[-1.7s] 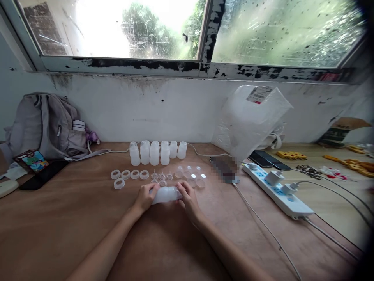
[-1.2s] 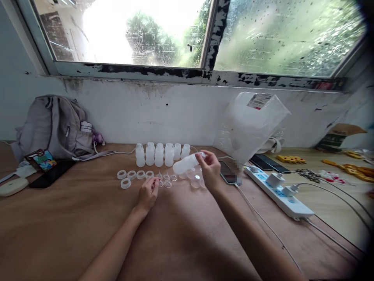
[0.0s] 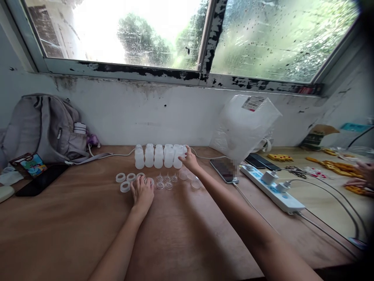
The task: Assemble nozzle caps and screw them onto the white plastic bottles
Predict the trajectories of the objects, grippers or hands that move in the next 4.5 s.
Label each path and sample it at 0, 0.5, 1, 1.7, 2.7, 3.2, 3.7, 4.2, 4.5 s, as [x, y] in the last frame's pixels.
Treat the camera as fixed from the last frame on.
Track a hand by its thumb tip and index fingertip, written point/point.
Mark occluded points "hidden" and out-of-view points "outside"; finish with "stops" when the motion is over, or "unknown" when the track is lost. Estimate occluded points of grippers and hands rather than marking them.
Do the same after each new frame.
white screw ring: [150, 182] [163, 185] [171, 192] [169, 194] [173, 191] stops
clear nozzle tip: [168, 185] [172, 184] [171, 191] [168, 193] [171, 191] [171, 188] [169, 189] stops
left hand: [152, 184]/[152, 182] [169, 187]/[163, 179] [176, 196]/[173, 186] [174, 200]/[171, 191] [169, 184]/[172, 187] [171, 189]/[170, 186] [171, 192]/[170, 186] stops
right hand: [180, 156]/[184, 145] [172, 190]/[171, 184] [173, 198]/[171, 192] [176, 190]/[172, 190] [174, 186]/[173, 187] [175, 187]/[173, 182] [174, 191]/[171, 185] [173, 193]/[172, 187] [173, 193]/[173, 189]

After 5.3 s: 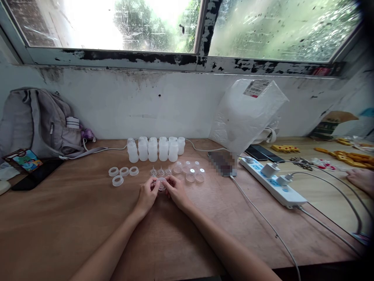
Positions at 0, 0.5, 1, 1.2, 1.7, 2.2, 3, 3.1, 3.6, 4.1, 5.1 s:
right hand: [163, 180]/[162, 184] [163, 181]/[164, 186] [163, 181]/[163, 185] [163, 182]/[163, 185] [163, 183]/[163, 185] [164, 183]/[163, 183] [163, 186]/[161, 181] [163, 186]/[161, 177] [161, 183]/[163, 183] [165, 180]/[168, 183] [185, 148]/[186, 137]

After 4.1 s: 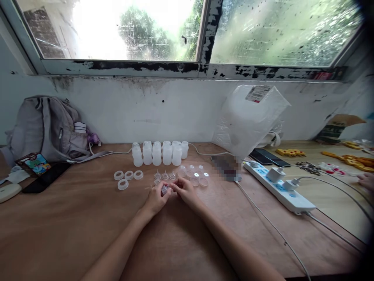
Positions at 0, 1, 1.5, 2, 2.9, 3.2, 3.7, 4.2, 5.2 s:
white plastic bottle: [184, 150] [184, 150] [188, 149] [179, 174] [166, 186] [166, 187] [169, 188] [170, 195] [173, 194]
white screw ring: [165, 190] [164, 190] [166, 189] [154, 182] [156, 181] [157, 180] [158, 179] [159, 181] [160, 183]
clear nozzle tip: [164, 190] [163, 190] [165, 189] [154, 182] [153, 178] [153, 177] [154, 176] [155, 177] [157, 178]
left hand: [171, 189]/[171, 187] [169, 191]/[167, 185] [170, 190]/[168, 187] [159, 181]/[158, 181] [151, 176]/[158, 177] [156, 177]/[160, 176] [160, 183]/[159, 176] [156, 179]/[158, 178] [156, 180]/[157, 174]
right hand: [170, 184]/[173, 187] [189, 152]/[189, 141] [188, 150]/[188, 149] [182, 178]/[183, 170] [164, 196]/[165, 175] [165, 195]/[165, 175] [167, 195]/[166, 176] [167, 192]/[165, 190] [172, 188]/[165, 188]

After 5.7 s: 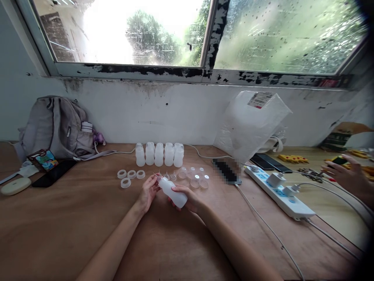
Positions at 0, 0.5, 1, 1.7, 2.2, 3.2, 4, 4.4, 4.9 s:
white plastic bottle: [174, 194] [168, 207] [164, 194] [164, 209] [166, 195] [168, 200] [173, 204] [172, 203] [168, 194]
white screw ring: [162, 183] [159, 192] [156, 187] [156, 192] [165, 178] [172, 183] [178, 188] [177, 187] [177, 184]
clear nozzle tip: [159, 179] [156, 185] [152, 183] [152, 185] [165, 172] [174, 177] [180, 182] stops
clear dome cap: [195, 182] [195, 182] [195, 182] [195, 182] [195, 182] [190, 174] [182, 178] stops
left hand: [157, 178]/[160, 175] [163, 183]/[163, 180] [166, 184]/[164, 183] [164, 190]/[162, 190] [164, 181]/[169, 180] [174, 189]/[175, 188] [181, 198]/[180, 192] [180, 195]/[180, 191] [168, 185]/[168, 179]
right hand: [172, 188]/[168, 188] [163, 201]/[161, 215] [165, 203]/[166, 193] [157, 216]/[157, 210] unknown

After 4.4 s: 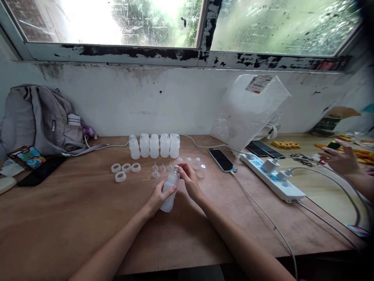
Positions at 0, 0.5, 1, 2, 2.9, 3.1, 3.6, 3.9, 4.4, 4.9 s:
white plastic bottle: [169, 195] [165, 186] [163, 186] [162, 191] [163, 182] [162, 177] [177, 158] [189, 139] [183, 144] [183, 143]
white screw ring: [174, 178] [173, 175] [174, 186] [174, 191] [176, 179] [173, 171] [188, 148] [196, 130] [185, 136] [184, 135]
clear nozzle tip: [175, 173] [177, 172] [180, 187] [180, 192] [182, 179] [178, 168] [192, 145] [199, 128] hidden hidden
clear dome cap: [176, 171] [177, 171] [182, 187] [181, 191] [184, 179] [179, 168] [192, 145] [199, 127] [185, 132] [184, 132]
left hand: [176, 186]/[176, 182] [164, 177]/[164, 171] [155, 176]/[157, 180] [151, 180]/[157, 186] [159, 175]/[160, 176] [159, 174]/[157, 171] [164, 180]/[160, 170] [159, 177]/[157, 169] [155, 176]/[155, 167] [155, 177]/[157, 172]
right hand: [180, 168]/[177, 169] [183, 167]/[180, 163] [177, 171]/[173, 179] [177, 175]/[173, 184] [187, 165]/[184, 172] [184, 165]/[183, 166] [190, 146]/[195, 139] [194, 129]/[202, 122] [183, 136]/[185, 129] [183, 139]/[186, 128]

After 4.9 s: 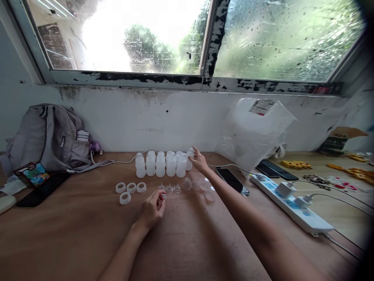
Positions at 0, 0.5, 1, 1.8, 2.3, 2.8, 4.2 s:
white screw ring: [141, 187] [141, 188] [149, 196] [162, 199] [162, 204] [163, 204] [172, 200]
clear nozzle tip: [162, 196] [162, 196] [162, 196] [167, 204] [163, 204] [162, 203] [171, 199]
left hand: [163, 201]/[165, 194] [146, 198]/[148, 184] [152, 200]/[149, 189] [165, 203]/[165, 193] [165, 208]/[165, 198] [164, 202]/[163, 198] [171, 203]/[170, 198]
right hand: [190, 157]/[193, 147] [167, 203]/[160, 199] [165, 217]/[159, 203] [173, 213]/[167, 209] [174, 212]/[168, 209] [174, 212]/[168, 208] [174, 201]/[173, 200]

